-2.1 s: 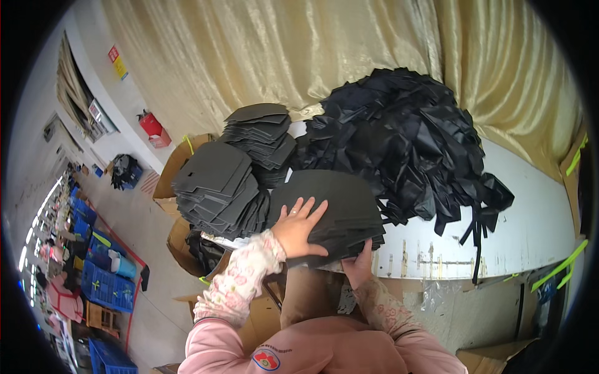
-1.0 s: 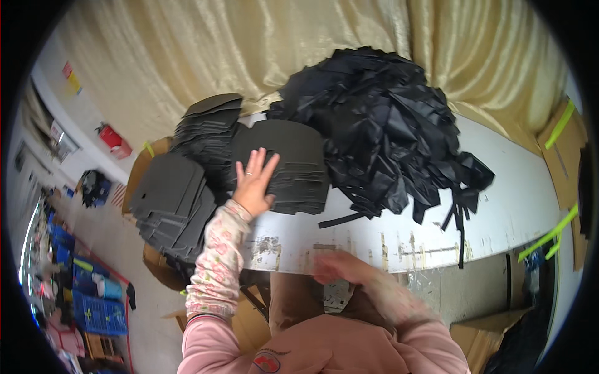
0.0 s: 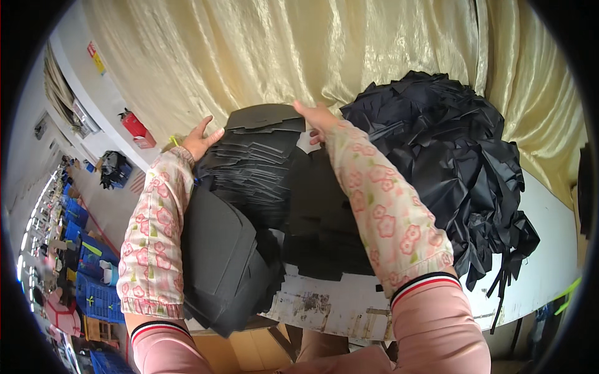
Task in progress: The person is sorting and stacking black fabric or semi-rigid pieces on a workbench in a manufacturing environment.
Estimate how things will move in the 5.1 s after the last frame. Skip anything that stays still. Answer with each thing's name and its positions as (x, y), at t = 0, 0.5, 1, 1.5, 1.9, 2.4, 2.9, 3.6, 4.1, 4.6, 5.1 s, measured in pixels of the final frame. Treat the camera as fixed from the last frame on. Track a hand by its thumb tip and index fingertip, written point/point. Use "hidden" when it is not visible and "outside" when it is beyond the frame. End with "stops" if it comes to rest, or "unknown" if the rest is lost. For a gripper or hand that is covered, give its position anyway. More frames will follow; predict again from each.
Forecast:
small bunch of gray foam panels: (264, 122) (245, 146) (323, 202) (349, 199) (349, 199) (349, 199) (349, 199) (349, 199) hidden hidden hidden
black fabric piece with strap: hidden hidden hidden (523, 236) (530, 245) (402, 310) (382, 295) (377, 304) (372, 330) (376, 333) (376, 357)
open empty cardboard box: (248, 351) (248, 351) (248, 351) (248, 351) (248, 351) (248, 351) (248, 351) (248, 351) (242, 363) (258, 354) outside
left hand: (223, 132)/(212, 120) (211, 161)/(209, 160) (158, 146)/(156, 129) (361, 370)/(387, 346) (448, 305)/(456, 283) (400, 307)/(405, 293) (364, 295)/(364, 285) (372, 301)/(377, 302) (297, 350)/(281, 345) (330, 345)/(321, 336) outside
right hand: (292, 104)/(318, 106) (267, 155)/(291, 138) (308, 185)/(315, 148) (506, 259)/(510, 254) (504, 266)/(504, 259) (444, 324)/(445, 312) (436, 287)/(445, 281) (430, 296)/(428, 277) (472, 285)/(468, 284) (484, 288)/(479, 291) (457, 321)/(442, 310)

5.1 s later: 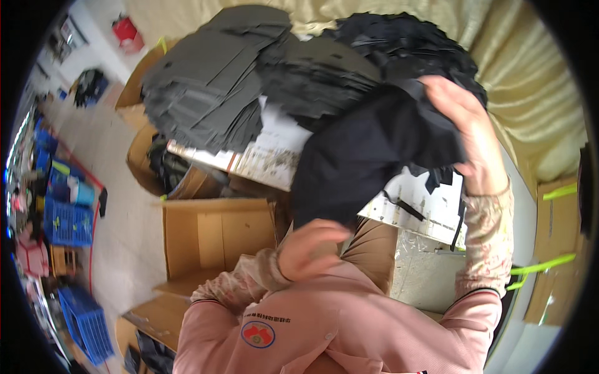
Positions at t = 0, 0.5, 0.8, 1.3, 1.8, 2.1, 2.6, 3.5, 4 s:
black fabric piece with strap: (365, 145) (405, 101) (463, 134) (369, 189) (359, 188) (384, 192) (368, 186) (414, 198) (332, 165)
gray slotted foam panel: hidden hidden (345, 59) (345, 59) (345, 59) (345, 59) (347, 62) (405, 103) (422, 153)
left hand: (336, 261)/(339, 233) (401, 188)/(385, 135) (299, 152)/(299, 145) (296, 186)/(302, 179) (276, 154)/(280, 149) (348, 164)/(364, 160) (325, 81)/(326, 61) (366, 138)/(369, 124) (356, 171)/(390, 153)

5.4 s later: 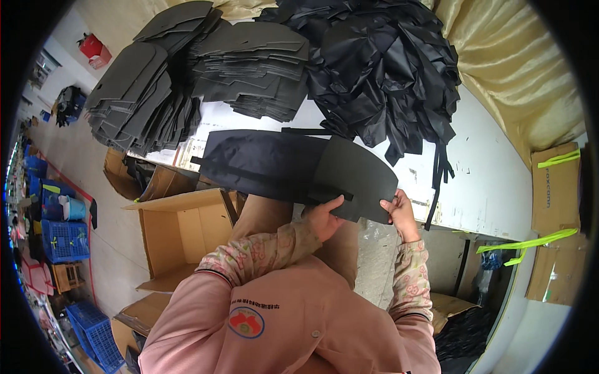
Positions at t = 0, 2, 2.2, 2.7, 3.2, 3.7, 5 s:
black fabric piece with strap: hidden (360, 104) (358, 107) (298, 155) (260, 115) (343, 111) (311, 167)
left hand: (342, 198)/(346, 190) (348, 94)/(345, 83) (343, 85)/(342, 84) (249, 116)/(257, 119) (308, 166)/(276, 129) (219, 128)/(221, 117) (215, 114)/(214, 103)
right hand: (382, 203)/(387, 194) (383, 117)/(391, 88) (370, 143)/(387, 88) (288, 190)/(290, 159) (249, 67)/(253, 52) (451, 148)/(445, 137) (336, 220)/(344, 188)

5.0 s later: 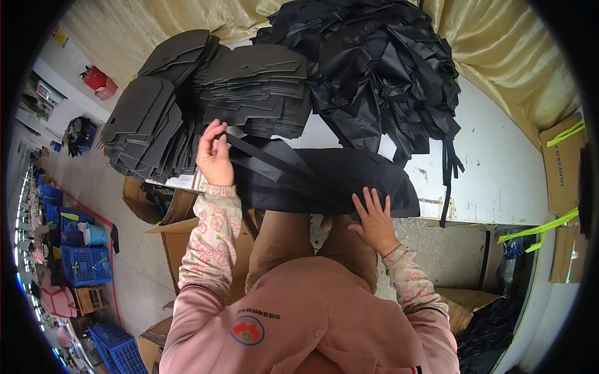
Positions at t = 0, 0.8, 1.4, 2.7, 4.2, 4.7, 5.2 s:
black fabric piece with strap: (323, 180) (318, 179) (321, 179) (311, 180) (314, 195) (267, 175) (284, 176)
gray slotted foam panel: (256, 62) (256, 62) (256, 62) (256, 62) (349, 152) (343, 159) (374, 187)
left hand: (227, 139)/(225, 129) (292, 172)/(302, 156) (265, 205)/(262, 200) (256, 161)/(264, 158) (287, 180)/(319, 152) (245, 169)/(241, 149) (201, 175)/(198, 172)
right hand: (352, 227)/(356, 196) (332, 157)/(337, 147) (351, 204)/(365, 173) (343, 193)/(349, 164) (329, 180)/(331, 155) (377, 178)/(375, 166) (399, 193)/(403, 181)

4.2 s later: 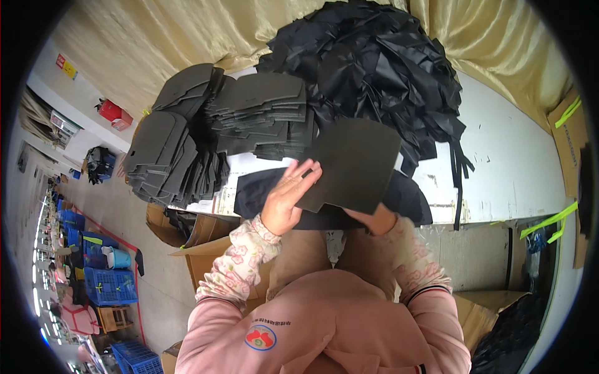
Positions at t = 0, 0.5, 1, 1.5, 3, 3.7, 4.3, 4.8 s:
black fabric piece with strap: (323, 210) (277, 196) (298, 195) (295, 199) stops
gray slotted foam panel: (351, 166) (348, 174) (384, 197) (378, 195) (388, 199) stops
black fabric piece with strap: hidden hidden hidden hidden (397, 103) (378, 139) (483, 49) (370, 140)
left hand: (294, 199)/(319, 170) (254, 192)/(249, 174) (218, 200)/(216, 197) (359, 228)/(372, 229) (373, 247)/(386, 215) (382, 160)/(383, 140) (392, 154)/(394, 137) (253, 159)/(255, 151)
right hand: (333, 195)/(332, 172) (382, 189)/(380, 177) (409, 200)/(412, 188) (411, 203)/(413, 194) (392, 104)/(389, 97) (407, 178)/(413, 159) unknown

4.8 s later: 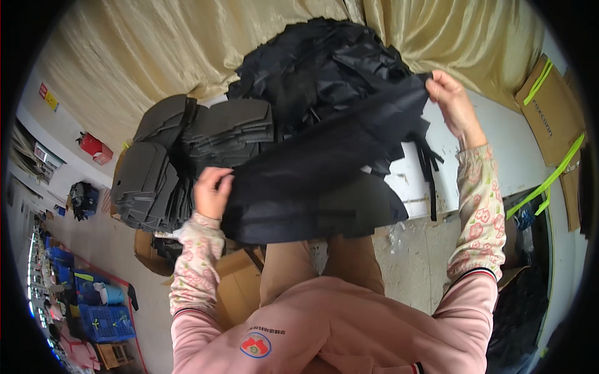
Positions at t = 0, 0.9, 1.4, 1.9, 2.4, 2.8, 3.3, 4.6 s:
black fabric piece with strap: (332, 150) (308, 209) (303, 208) (295, 209) (301, 208) (306, 206) (307, 210) (299, 226)
gray slotted foam panel: (232, 116) (232, 116) (232, 116) (235, 116) (229, 100) (271, 133) (303, 165) (296, 164)
left hand: (230, 181)/(231, 173) (235, 236)/(246, 225) (266, 198)/(274, 185) (230, 144)/(225, 136) (214, 133)/(219, 114) (247, 181)/(248, 162) (267, 203)/(278, 181) (267, 214)/(278, 185)
right hand: (428, 83)/(424, 81) (355, 250)/(346, 220) (281, 203)/(271, 177) (290, 189)/(285, 185) (282, 182)/(281, 181) (272, 177)/(275, 178) (289, 195)/(291, 192) (331, 185)/(322, 158)

